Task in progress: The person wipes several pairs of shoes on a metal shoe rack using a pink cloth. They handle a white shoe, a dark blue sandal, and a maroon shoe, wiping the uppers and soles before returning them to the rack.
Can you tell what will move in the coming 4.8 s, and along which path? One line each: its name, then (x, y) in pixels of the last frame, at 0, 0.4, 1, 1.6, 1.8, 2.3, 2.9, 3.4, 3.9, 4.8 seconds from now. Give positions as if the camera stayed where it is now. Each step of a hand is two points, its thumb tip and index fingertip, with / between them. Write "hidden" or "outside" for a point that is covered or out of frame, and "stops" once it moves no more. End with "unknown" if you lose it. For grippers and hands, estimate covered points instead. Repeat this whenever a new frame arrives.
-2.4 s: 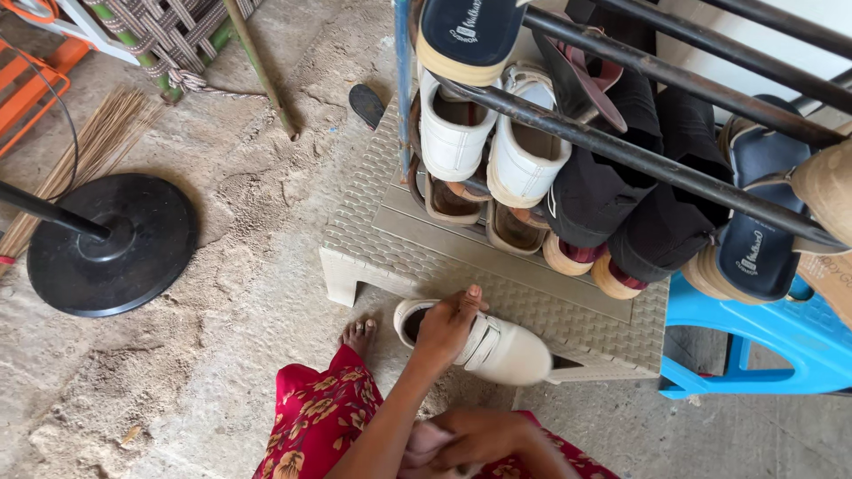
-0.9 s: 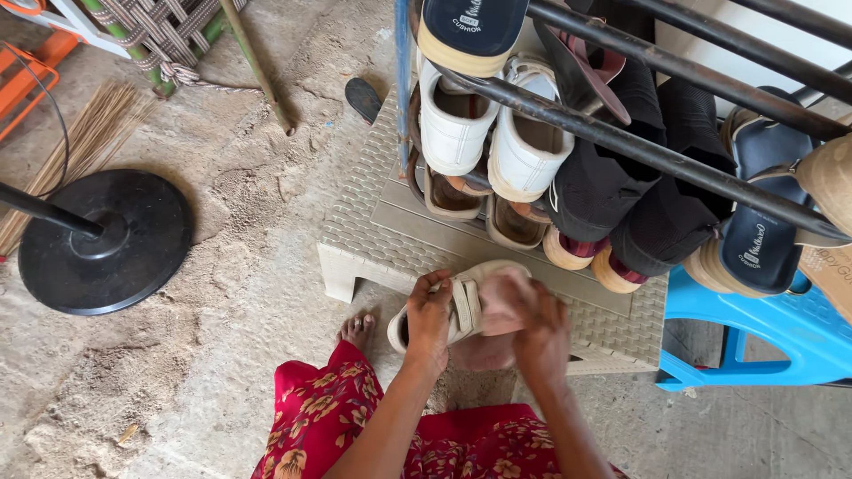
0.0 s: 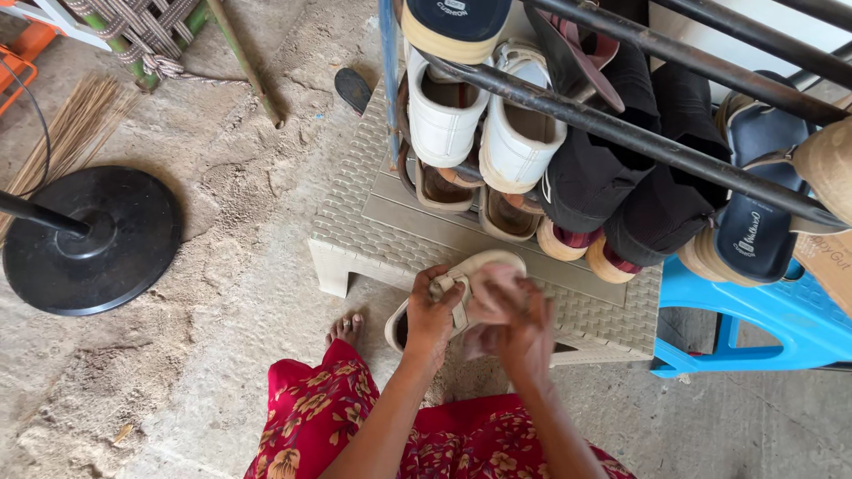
off-white velcro-strap shoe: (458, 297) (446, 296) (458, 301) (460, 298) (466, 310) (442, 288) (462, 293) (472, 299) (441, 347) (426, 381)
pink cloth: (490, 301) (501, 309) (514, 304) (519, 311) (501, 304) (454, 344) (469, 333) (515, 352) (555, 369) (503, 340)
left hand: (461, 283)/(448, 267) (482, 325)/(474, 255) (489, 345)/(513, 279) (451, 291)/(434, 264) (466, 295)/(458, 274) (418, 272)/(420, 264) (423, 283)/(429, 273) (433, 287)/(440, 277) (447, 267)/(476, 286) (450, 279)/(507, 289)
right hand: (514, 314)/(498, 289) (530, 314)/(517, 282) (537, 318)/(518, 296) (532, 305)/(541, 274) (520, 315)/(510, 277) (467, 343)/(447, 339) (467, 340)/(483, 310) (407, 430)/(408, 403) (488, 372)/(485, 324) (506, 340)/(490, 329)

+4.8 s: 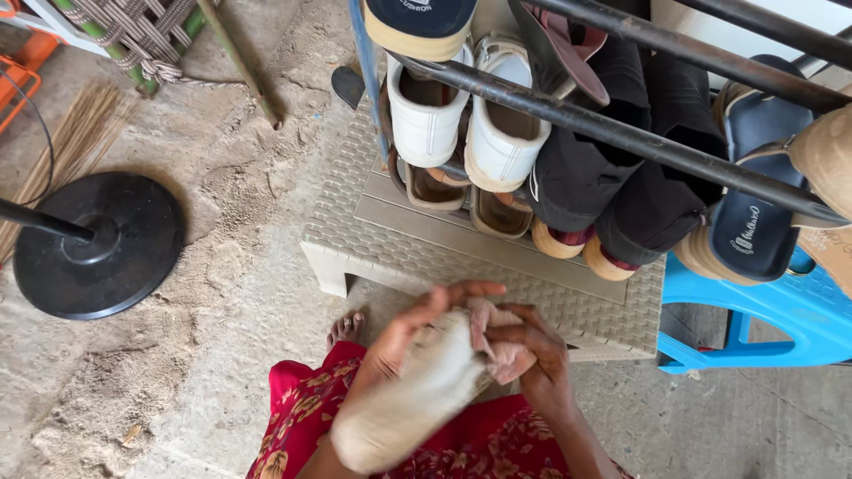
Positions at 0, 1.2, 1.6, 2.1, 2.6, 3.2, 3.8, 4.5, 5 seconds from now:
off-white velcro-strap shoe: (415, 390) (454, 290) (458, 285) (461, 294) (463, 292) (463, 285) (462, 279) (464, 282) (459, 293)
pink cloth: (501, 343) (461, 386) (472, 306) (512, 322) (505, 295) (466, 340) (459, 323) (474, 313) (509, 292)
left hand: (439, 283)/(500, 292) (417, 260)/(434, 269) (432, 266)/(441, 270) (433, 264)/(438, 270) (459, 291)/(436, 269) (444, 276)/(434, 263) (430, 270)/(434, 268) (430, 270)/(446, 270) (433, 269)/(439, 273)
right hand: (503, 343)/(487, 332) (459, 379)/(447, 363) (476, 315)/(471, 288) (526, 306)/(513, 305) (515, 302)/(506, 270) (464, 342)/(490, 307) (484, 332)/(463, 306) (476, 324)/(470, 301) (524, 306)/(510, 277)

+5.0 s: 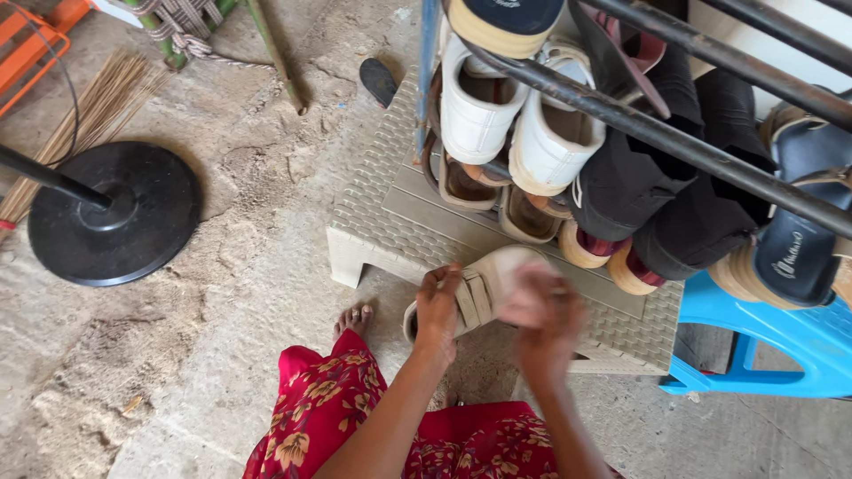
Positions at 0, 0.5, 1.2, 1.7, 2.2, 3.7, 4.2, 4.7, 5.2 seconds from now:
off-white velcro-strap shoe: (477, 293) (478, 290) (463, 294) (496, 309) (479, 290) (473, 316) (465, 305) (471, 347) (472, 394)
pink cloth: (526, 295) (535, 311) (512, 303) (533, 331) (516, 307) (515, 392) (481, 320) (546, 377) (515, 339)
left hand: (454, 266)/(458, 271) (469, 272)/(461, 266) (506, 311)/(503, 275) (504, 308)/(494, 273) (470, 277)/(461, 263) (448, 256)/(453, 270) (452, 282)/(450, 269) (445, 253)/(463, 270) (476, 274)/(529, 300)
right hand: (540, 311)/(529, 281) (556, 301)/(558, 274) (528, 317)/(523, 291) (567, 323)/(555, 290) (532, 310)/(525, 281) (523, 379)/(505, 353) (490, 338)/(493, 299) (555, 335)/(554, 316) (521, 343)/(518, 331)

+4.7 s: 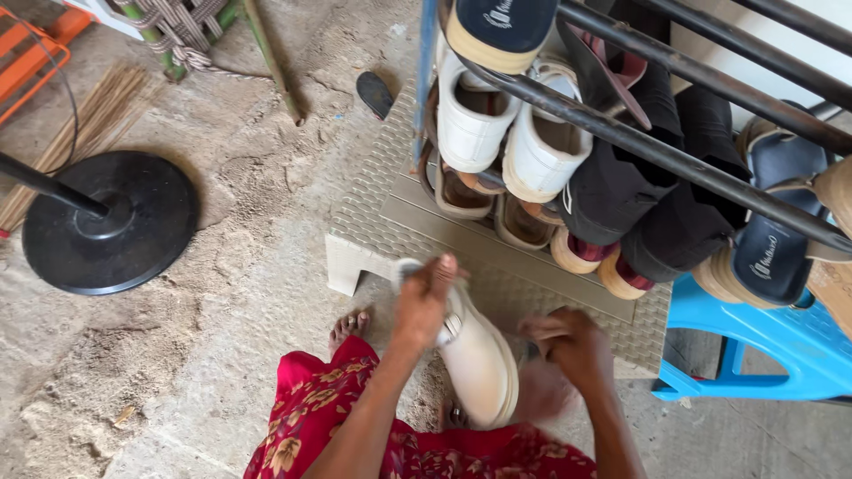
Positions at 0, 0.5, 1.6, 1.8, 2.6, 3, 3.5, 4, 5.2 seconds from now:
off-white velcro-strap shoe: (469, 350) (470, 393) (458, 300) (481, 290) (483, 311) (482, 307) (472, 296) stops
pink cloth: (539, 383) (511, 343) (471, 406) (534, 368) (526, 316) (519, 317) (493, 326) (504, 327) (433, 411)
left hand: (446, 259)/(462, 277) (475, 279)/(524, 306) (376, 262)/(422, 266) (392, 267)/(431, 271) (448, 272)/(455, 277) (485, 290)/(463, 273) (462, 285)/(454, 276) (463, 285)/(457, 273) (464, 283)/(461, 272)
right hand: (548, 342)/(548, 325) (516, 348)/(513, 336) (495, 397)/(469, 380) (551, 357)/(527, 348) (536, 323)/(529, 294) (508, 317)/(527, 282) (511, 334)/(498, 312) (505, 332)/(506, 306) (444, 417)/(430, 390)

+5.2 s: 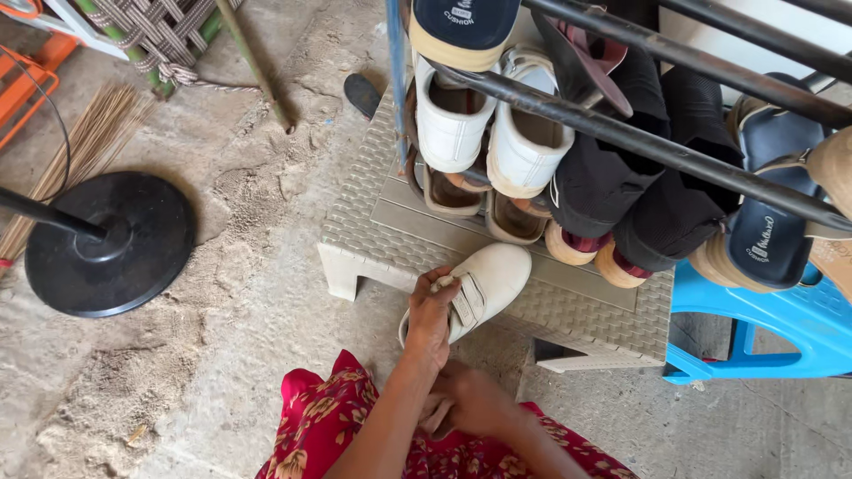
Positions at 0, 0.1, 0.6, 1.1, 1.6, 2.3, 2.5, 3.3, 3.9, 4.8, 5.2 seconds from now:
off-white velcro-strap shoe: (470, 291) (472, 296) (481, 284) (480, 300) (481, 302) (476, 301) (473, 302) (463, 300) (435, 289) (465, 321) (490, 395)
pink cloth: (434, 412) (459, 413) (465, 309) (532, 284) (523, 309) (532, 308) (504, 307) (531, 324) (516, 325) (491, 326) (534, 329)
left hand: (455, 281)/(452, 270) (452, 278)/(455, 272) (446, 274)/(451, 272) (478, 292)/(461, 277) (481, 302)/(470, 276) (473, 291)/(460, 272) (477, 287)/(462, 267) (464, 289)/(452, 261) (418, 283)/(407, 274) (455, 280)/(454, 281) (489, 293)/(500, 341)
right hand: (446, 418)/(430, 391) (473, 410)/(456, 380) (482, 340)/(460, 309) (534, 308)/(532, 285) (541, 308)/(529, 287) (554, 307)/(545, 280) (528, 312)/(515, 291) (561, 311)/(546, 281) (406, 410)/(407, 379) (508, 326)/(498, 305) (553, 340)/(537, 320)

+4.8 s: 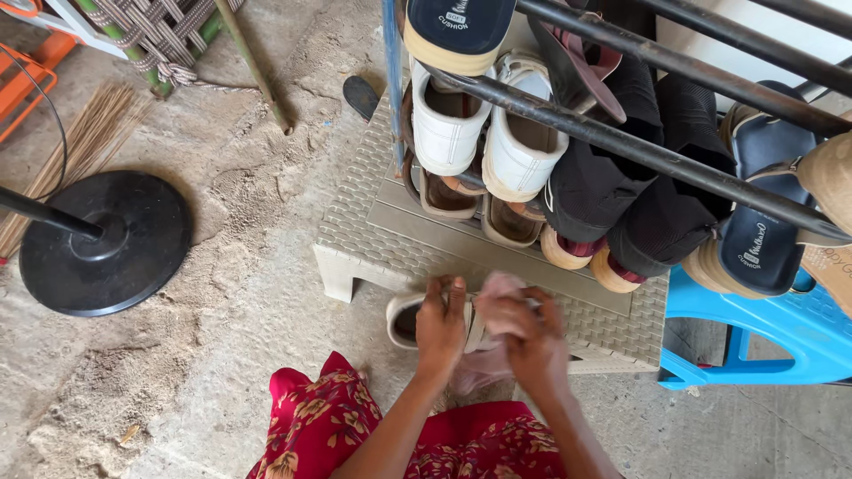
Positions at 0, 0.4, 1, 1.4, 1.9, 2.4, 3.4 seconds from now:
off-white velcro-strap shoe: (466, 321) (489, 396) (439, 349) (453, 303) (467, 298) (485, 303) (501, 301)
pink cloth: (493, 326) (535, 331) (505, 301) (449, 384) (501, 317) (526, 312) (442, 444)
left hand: (456, 279)/(456, 280) (491, 293)/(501, 342) (411, 287)/(454, 295) (383, 252)/(423, 266) (445, 262)/(451, 270) (484, 299)/(462, 276) (478, 308)/(471, 282)
right hand: (509, 327)/(500, 305) (555, 342)/(539, 321) (517, 312)/(508, 288) (460, 362)/(443, 343) (514, 336)/(509, 301) (535, 317)/(528, 282) (450, 426)/(448, 392)

